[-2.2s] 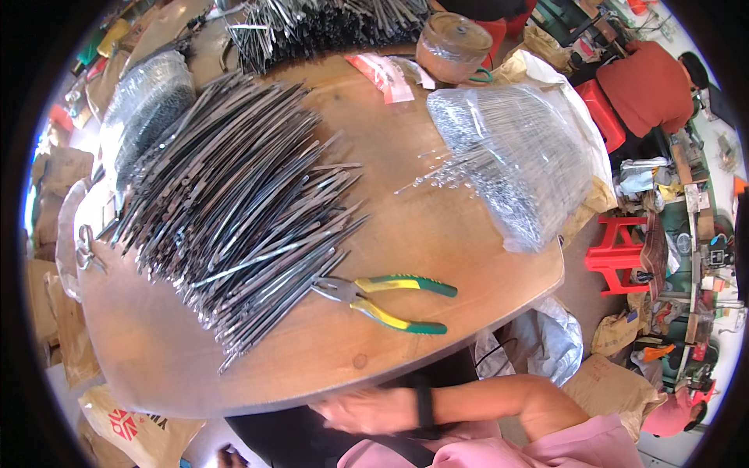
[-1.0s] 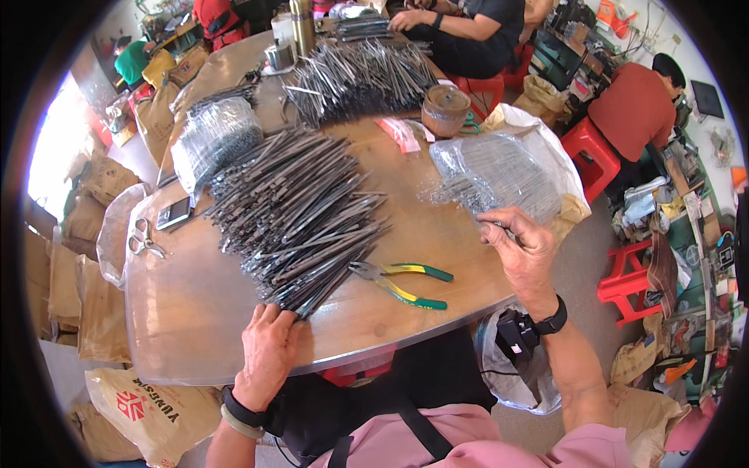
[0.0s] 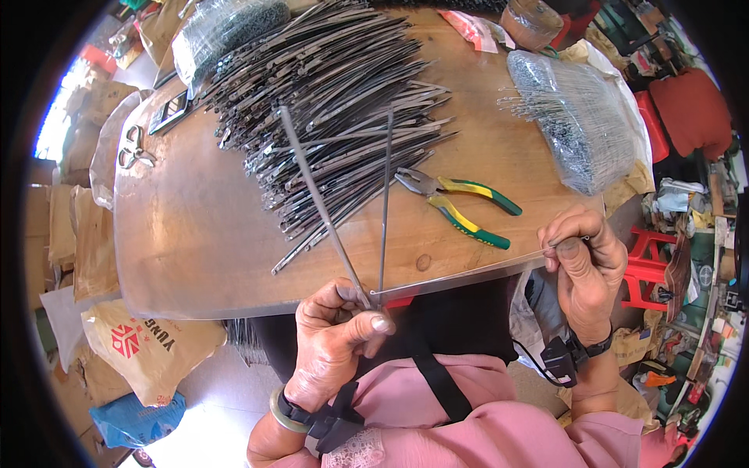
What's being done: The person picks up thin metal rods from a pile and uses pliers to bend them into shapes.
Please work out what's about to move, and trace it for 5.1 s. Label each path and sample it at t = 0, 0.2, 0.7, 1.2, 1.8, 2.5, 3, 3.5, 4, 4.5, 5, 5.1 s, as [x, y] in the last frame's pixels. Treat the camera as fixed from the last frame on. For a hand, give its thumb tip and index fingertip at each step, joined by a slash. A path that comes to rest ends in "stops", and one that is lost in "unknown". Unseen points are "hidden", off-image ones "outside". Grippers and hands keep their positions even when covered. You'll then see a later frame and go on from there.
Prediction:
yellow and green pliers: [451, 201] [451, 201] [451, 201] [451, 201] [451, 201] [451, 201] [461, 207] [477, 277] [422, 291] [542, 175] [555, 96] [584, 93]
hinged dark metal rod: [357, 252] [356, 258] [417, 261] [413, 264] [407, 262] [386, 303] [358, 260] [430, 281] [380, 275] [236, 253] [166, 282] [191, 240]
thin silver wire: [468, 273] [454, 285] [439, 283] [432, 286] [424, 299] [380, 351] hidden hidden hidden hidden hidden hidden
left hand: [387, 318]/[373, 302] [389, 315]/[369, 312] [396, 325]/[388, 318] [391, 330]/[383, 319] [397, 333]/[387, 327] [410, 328]/[421, 318] [373, 276]/[385, 278] [399, 287]/[394, 286] [357, 283]/[350, 285] [236, 250]/[237, 265] [173, 275]/[167, 268] [200, 276]/[181, 252]
right hand: [558, 242]/[556, 239] [527, 258]/[533, 255] [478, 269]/[476, 263] [471, 276]/[474, 257] [466, 281]/[469, 273] [442, 312]/[445, 306] [469, 237]/[483, 219] [466, 319]/[462, 281] [430, 323]/[438, 292] [527, 196]/[529, 171] [567, 120]/[568, 99] [576, 113]/[587, 99]

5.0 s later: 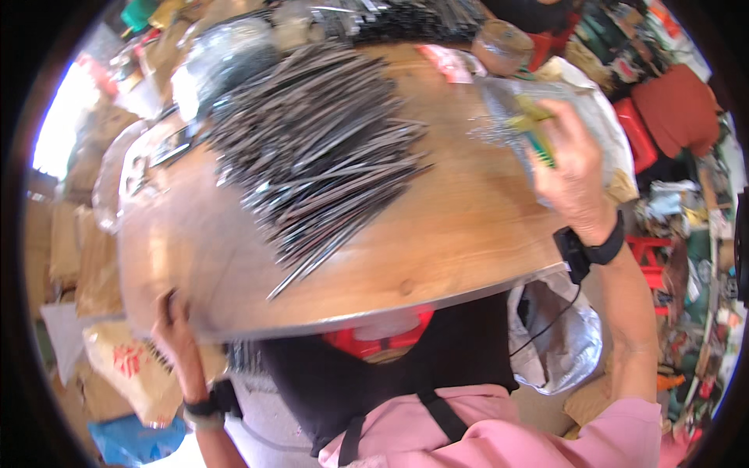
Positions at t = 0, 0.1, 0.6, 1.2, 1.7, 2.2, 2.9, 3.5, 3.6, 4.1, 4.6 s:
yellow and green pliers: [527, 122] [552, 115] [559, 107] [521, 137] [658, 137] [561, 251] [531, 256] [466, 289] [442, 299] [419, 319] [483, 319]
hinged dark metal rod: [172, 307] [197, 268] [196, 275] stops
hinged dark metal rod: hidden hidden [313, 255] [370, 268] [359, 306] [371, 273] [368, 287] [402, 306] [392, 296] [371, 301] [407, 329]
thin silver wire: hidden hidden hidden hidden [553, 161] [502, 236] [441, 310] [428, 328] [421, 335] [388, 373] hidden
left hand: [179, 300]/[173, 293] [206, 302]/[188, 278] [264, 298]/[266, 292] [347, 328]/[346, 298] [353, 384]/[362, 334] [397, 330]/[399, 315] [393, 347]/[394, 337] [405, 366]/[405, 365] [405, 370]/[404, 368] [383, 360]/[394, 339] [397, 341]/[402, 342]
right hand: [540, 143]/[538, 123] [546, 136]/[555, 121] [576, 146]/[581, 135] [549, 163]/[549, 152] [610, 175]/[612, 159] [571, 281]/[567, 274] [517, 286]/[514, 274] [463, 313]/[470, 296] [459, 320]/[458, 298] [449, 330]/[436, 316] [472, 332]/[475, 313]

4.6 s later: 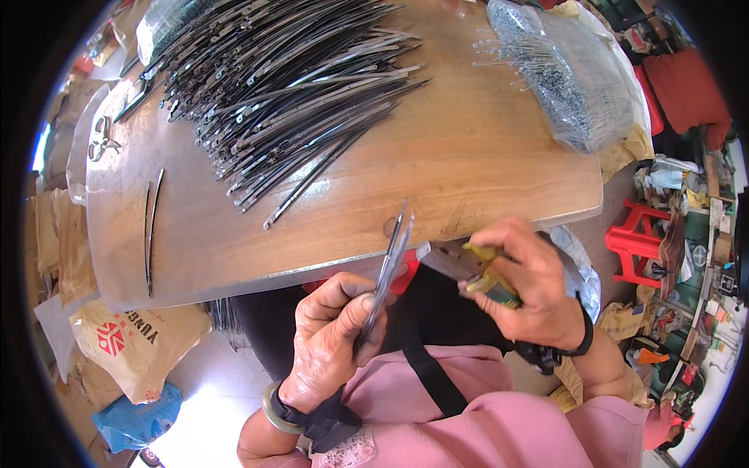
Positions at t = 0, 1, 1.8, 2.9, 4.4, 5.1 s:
yellow and green pliers: [486, 274] [442, 252] [634, 161] [543, 197] [556, 211] [492, 231]
hinged dark metal rod: [384, 284] [256, 303] [200, 236] stops
hinged dark metal rod: hidden hidden [303, 194] [343, 243] [356, 246] [349, 276]
thin silver wire: hidden hidden [554, 168] [445, 305] [449, 274] [419, 297]
left hand: [372, 299]/[379, 299] [230, 304]/[223, 303] [252, 254]/[253, 251] [375, 302]/[369, 285] [384, 305]/[381, 292] [366, 335]/[364, 327]
right hand: [468, 287]/[473, 263] [457, 284]/[463, 250] [593, 170]/[593, 166] [540, 239]/[525, 223] [534, 243]/[530, 233] [463, 286]/[460, 271]

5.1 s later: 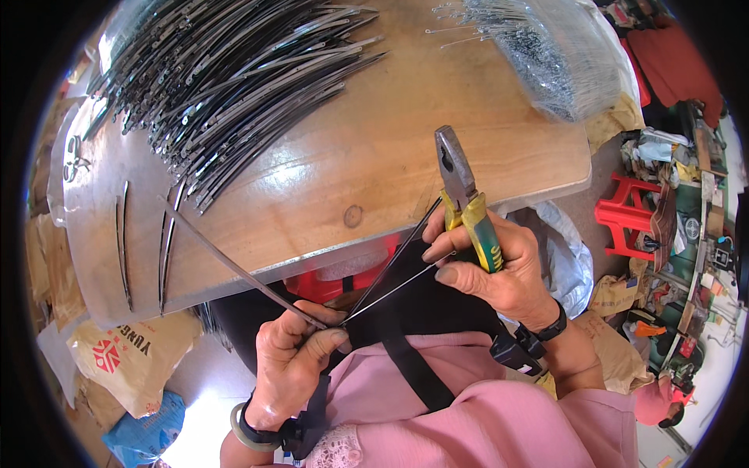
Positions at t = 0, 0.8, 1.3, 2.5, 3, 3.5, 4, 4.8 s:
yellow and green pliers: [468, 213] [425, 268] [388, 272] [361, 271] outside outside hidden [547, 168]
hinged dark metal rod: [166, 246] [166, 246] [166, 246] [166, 246] [166, 246] [166, 246] [154, 231] [135, 234]
hinged dark metal rod: [318, 271] [281, 276] [296, 250] [280, 264] [147, 214] [155, 217] [157, 238] [151, 238]
thin silver wire: [392, 290] [383, 312] [341, 344] hidden hidden hidden hidden hidden
thin silver wire: hidden hidden hidden hidden hidden hidden [490, 35] [444, 229]
left hand: [341, 333]/[338, 324] [356, 344]/[352, 335] [325, 325]/[352, 306] [272, 291]/[275, 287] [212, 251]/[206, 236] [141, 271]/[134, 257] [152, 270]/[143, 258] [192, 215]/[193, 198]
right hand: [439, 276]/[435, 259] [454, 291]/[446, 266] [444, 296]/[419, 269] [395, 308]/[388, 260] [479, 28]/[474, 13] [533, 35]/[533, 8] [618, 58]/[607, 31] [543, 192]/[531, 186]

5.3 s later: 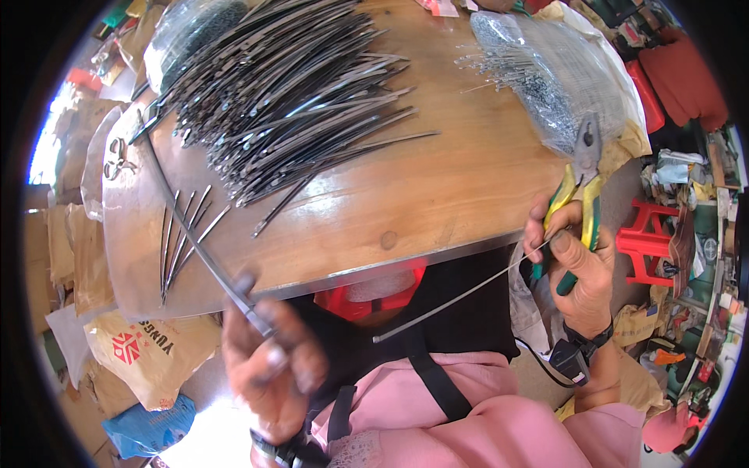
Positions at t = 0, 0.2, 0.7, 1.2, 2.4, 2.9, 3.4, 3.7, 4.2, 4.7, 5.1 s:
yellow and green pliers: [573, 201] [602, 204] [491, 231] [466, 270] [473, 272] [400, 309] [479, 91] [687, 114] [577, 203] [539, 202] [549, 195]
hinged dark metal rod: [193, 240] [350, 239] [392, 252] [394, 254] [363, 277] [355, 303] [213, 240] [202, 246] stops
hinged dark metal rod: hidden hidden hidden hidden hidden hidden hidden [287, 203] [247, 210] [313, 249] [331, 256]
thin silver wire: [459, 300] [456, 286] [426, 291] [418, 305] hidden hidden hidden hidden hidden hidden hidden
thin silver wire: hidden hidden hidden hidden hidden hidden hidden [606, 108] [527, 196] [468, 252] [437, 279]
left hand: [264, 346]/[256, 278] [371, 325]/[375, 300] [385, 322]/[383, 318] [386, 329]/[388, 325] [372, 297]/[380, 303] [336, 306]/[338, 312] [216, 285]/[196, 258] [251, 245]/[250, 229] [243, 312]/[243, 287] [353, 314]/[354, 301] [370, 325]/[365, 312]
right hand: [564, 243]/[551, 230] [572, 248]/[562, 231] [453, 282]/[460, 267] [474, 289]/[473, 269] [459, 321]/[464, 285] [425, 341]/[422, 305] [509, 109]/[505, 96] [614, 137]/[615, 99] [578, 221]/[573, 214] [555, 244]/[546, 239] [513, 251]/[511, 230]

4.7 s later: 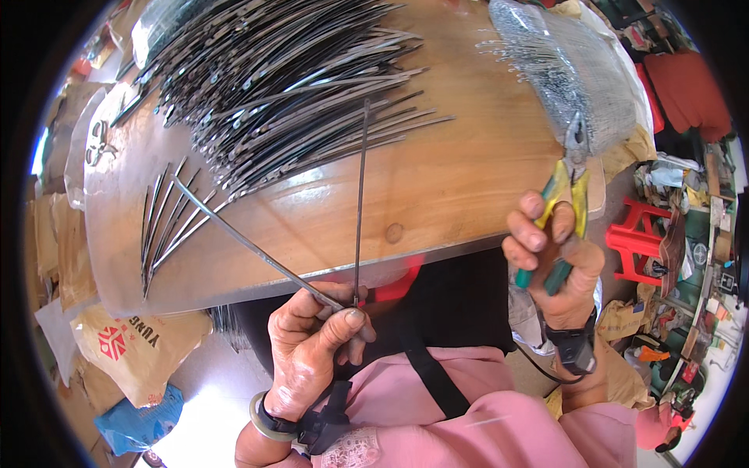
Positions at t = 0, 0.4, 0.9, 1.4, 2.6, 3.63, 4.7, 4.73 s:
yellow and green pliers: [562, 201] [571, 195] [421, 250] [404, 296] [501, 97] [657, 188] [432, 251] [427, 252]
hinged dark metal rod: [316, 240] [335, 246] [334, 245] [360, 256] [168, 277] [212, 239] stops
hinged dark metal rod: hidden hidden hidden hidden hidden [376, 208] [324, 262] [324, 262]
thin silver wire: [490, 250] [449, 275] [405, 299] [378, 350] hidden hidden hidden hidden
thin silver wire: hidden hidden hidden hidden hidden [554, 157] [415, 298] [412, 300]
left hand: [357, 311]/[357, 297] [375, 323]/[369, 308] [379, 336]/[384, 320] [395, 311]/[411, 305] [166, 294]/[171, 292] [299, 283]/[298, 266] [389, 335]/[390, 324] [389, 335]/[390, 324]
right hand: [576, 246]/[565, 239] [531, 250]/[529, 228] [459, 267]/[440, 249] [445, 301]/[437, 292] [504, 139]/[491, 89] [641, 202]/[638, 189] [477, 274]/[464, 250] [475, 275]/[461, 250]

